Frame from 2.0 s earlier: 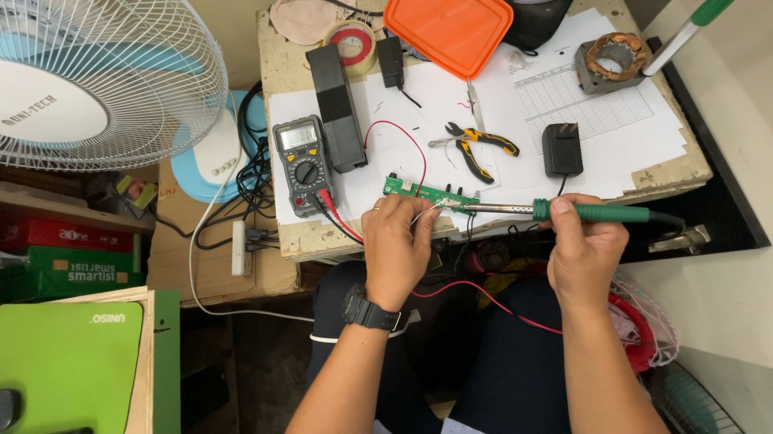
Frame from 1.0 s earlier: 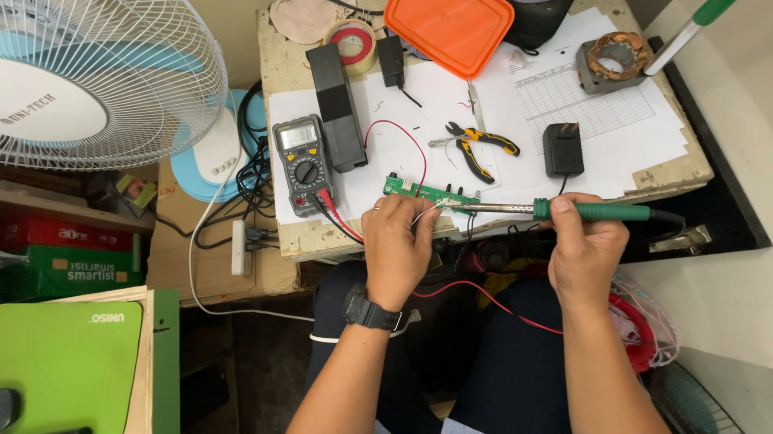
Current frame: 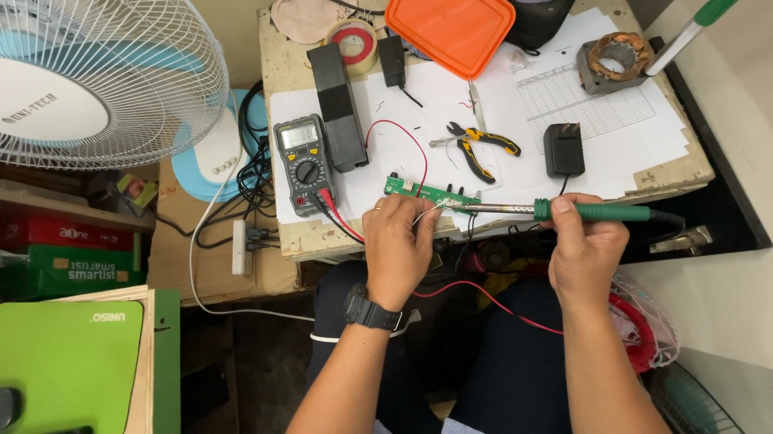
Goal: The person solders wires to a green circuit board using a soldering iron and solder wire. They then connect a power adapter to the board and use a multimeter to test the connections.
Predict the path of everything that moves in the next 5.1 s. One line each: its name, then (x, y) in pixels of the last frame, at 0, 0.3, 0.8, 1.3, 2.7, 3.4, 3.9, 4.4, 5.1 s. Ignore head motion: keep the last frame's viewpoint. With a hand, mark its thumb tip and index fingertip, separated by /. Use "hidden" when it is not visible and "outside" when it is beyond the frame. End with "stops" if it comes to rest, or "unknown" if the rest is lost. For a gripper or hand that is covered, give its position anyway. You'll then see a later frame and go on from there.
green-handled soldering iron: (568, 211) (576, 211) (575, 211) (578, 213) (592, 218) (578, 224) (561, 229) stops
left hand: (438, 214)/(431, 214) (438, 213)/(432, 214) (438, 213)/(431, 214) (437, 214)/(431, 215) (447, 224)/(443, 229) (440, 231)/(437, 232) stops
right hand: (560, 199)/(558, 201) (571, 197)/(565, 200) (568, 198)/(564, 200) (577, 202)/(572, 203) (590, 204)/(588, 207) (577, 215)/(571, 215) (560, 222)/(556, 220) stops

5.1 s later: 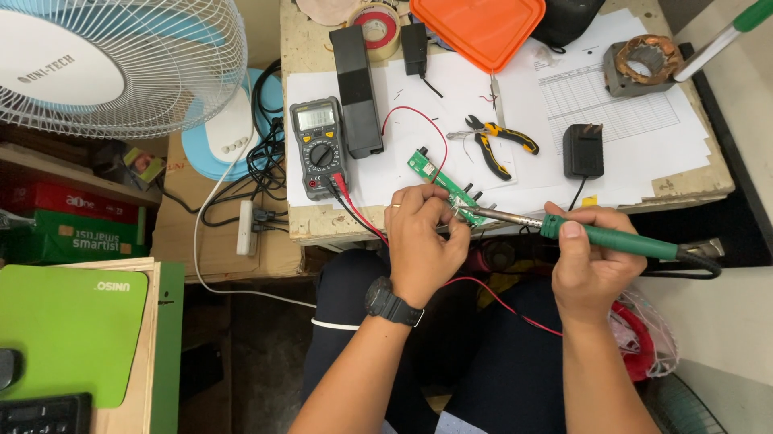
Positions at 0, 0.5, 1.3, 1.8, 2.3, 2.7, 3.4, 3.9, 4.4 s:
green-handled soldering iron: (574, 230) (572, 229) (571, 229) (572, 230) (571, 228) (582, 231) (585, 232) (651, 213) outside
right hand: (571, 224)/(568, 221) (566, 222)/(566, 220) (565, 222)/(565, 220) (566, 222)/(564, 220) (565, 221)/(565, 220) (577, 224)/(577, 220) (582, 225)/(580, 222) (649, 204)/(653, 200) outside

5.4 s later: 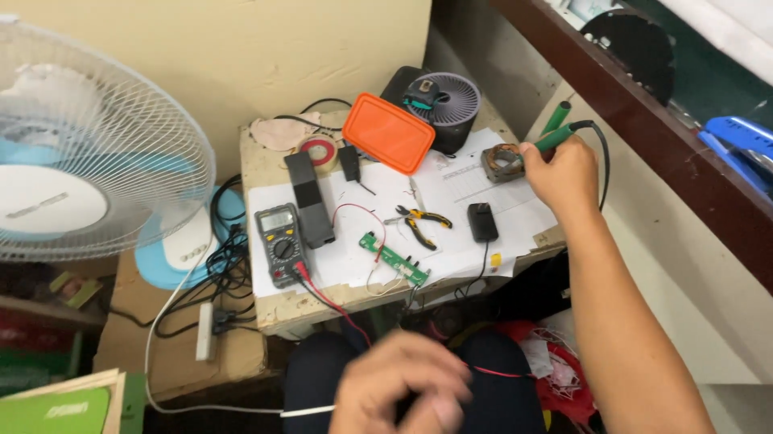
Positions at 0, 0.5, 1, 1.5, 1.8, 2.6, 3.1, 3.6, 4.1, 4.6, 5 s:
green-handled soldering iron: (543, 143) (528, 131) (513, 141) (511, 147) stops
green circuit board with wires: (394, 259) (394, 259) (394, 259) (394, 259) (394, 259) (419, 255) (386, 286) (386, 285) (380, 297) (376, 304) (377, 308)
right hand: (526, 147)/(539, 169) (514, 133)/(534, 139) (482, 165)/(500, 164) (443, 273)/(438, 264) (436, 282)/(433, 267) (445, 291)/(447, 284) (429, 283)/(429, 281) (427, 280)/(425, 284) (427, 315)/(430, 300) (410, 320)/(409, 307) (434, 311)/(429, 303)

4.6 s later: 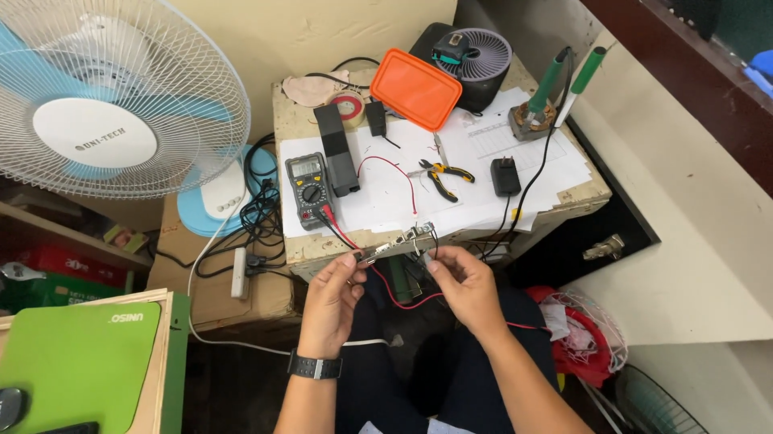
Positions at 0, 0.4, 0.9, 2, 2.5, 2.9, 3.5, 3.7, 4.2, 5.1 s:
green circuit board with wires: (397, 246) (398, 248) (441, 261) (408, 271) (375, 241) (364, 238) (383, 237) (382, 232) (380, 227) (373, 219)
left hand: (352, 258)/(361, 252) (351, 260)/(361, 252) (411, 294)/(402, 267) (379, 300)/(368, 278) (348, 291)/(350, 281) (339, 290)/(343, 279) (357, 288)/(360, 275) (359, 282)/(363, 272) (360, 277)/(365, 268) (350, 269)/(350, 258)
right hand: (429, 263)/(429, 252) (452, 255)/(448, 248) (467, 251)/(461, 228) (452, 260)/(451, 248) (491, 248)/(480, 247) (475, 283)/(468, 277) (479, 318)/(479, 314) (482, 337)/(482, 335) (471, 363)/(467, 356) (500, 181)/(493, 162)

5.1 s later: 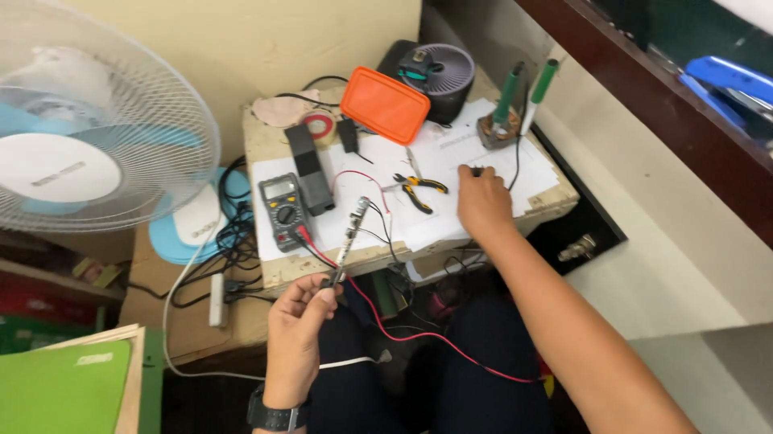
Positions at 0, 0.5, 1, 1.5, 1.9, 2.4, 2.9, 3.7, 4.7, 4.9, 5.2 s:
green circuit board with wires: (349, 239) (380, 219) (400, 222) (402, 232) (403, 235) (405, 232) (413, 231) (409, 228) (417, 225) stops
black power adapter: (478, 176) (538, 237) (518, 285) (474, 197) (459, 174) (473, 239) (478, 234) (483, 235) (453, 281) (396, 305) (312, 337)
left hand: (329, 291)/(329, 280) (357, 247)/(347, 234) (371, 237)/(365, 219) (369, 245)/(366, 222) (369, 245)/(365, 225) (376, 255)/(369, 233) (384, 262)/(373, 239) (382, 254)/(371, 234) (395, 293)/(388, 273) (398, 332)/(393, 303) (329, 343)/(331, 340)
right hand: (473, 192)/(466, 174) (556, 245)/(530, 200) (524, 280)/(509, 253) (446, 212)/(465, 175) (442, 183)/(457, 150) (446, 237)/(471, 224) (451, 233)/(474, 218) (457, 231)/(480, 218) (440, 298)/(458, 259) (403, 327)/(402, 289) (348, 367)/(333, 336)

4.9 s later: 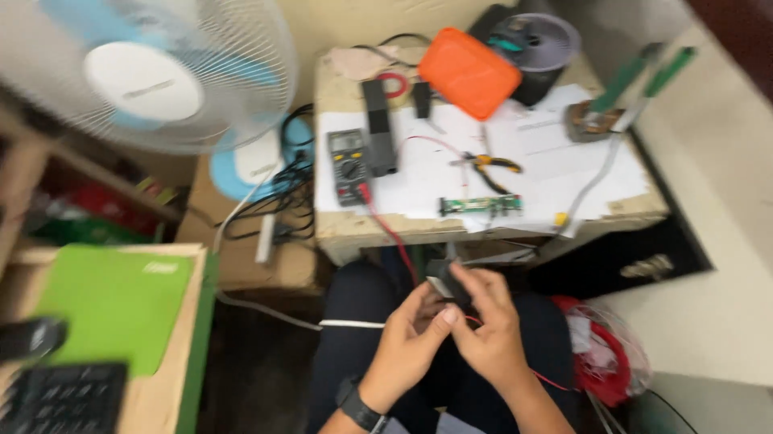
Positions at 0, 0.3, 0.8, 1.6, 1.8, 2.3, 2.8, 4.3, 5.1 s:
black power adapter: (448, 282) (360, 294) (271, 301) (98, 329) (125, 329) (304, 282) (297, 265) (297, 259) (296, 257)
left hand: (448, 309)/(444, 279) (375, 304)/(377, 301) (298, 301)/(282, 306) (73, 354)/(131, 317) (107, 353)/(152, 316) (325, 286)/(289, 286) (268, 288)/(258, 273) (277, 256)/(274, 254) (283, 255)/(279, 253)
right hand: (451, 305)/(459, 268) (390, 331)/(381, 298) (377, 330)/(372, 298) (438, 317)/(424, 301) (442, 305)/(433, 290) (325, 301)/(333, 268) (296, 254)/(310, 249) stops

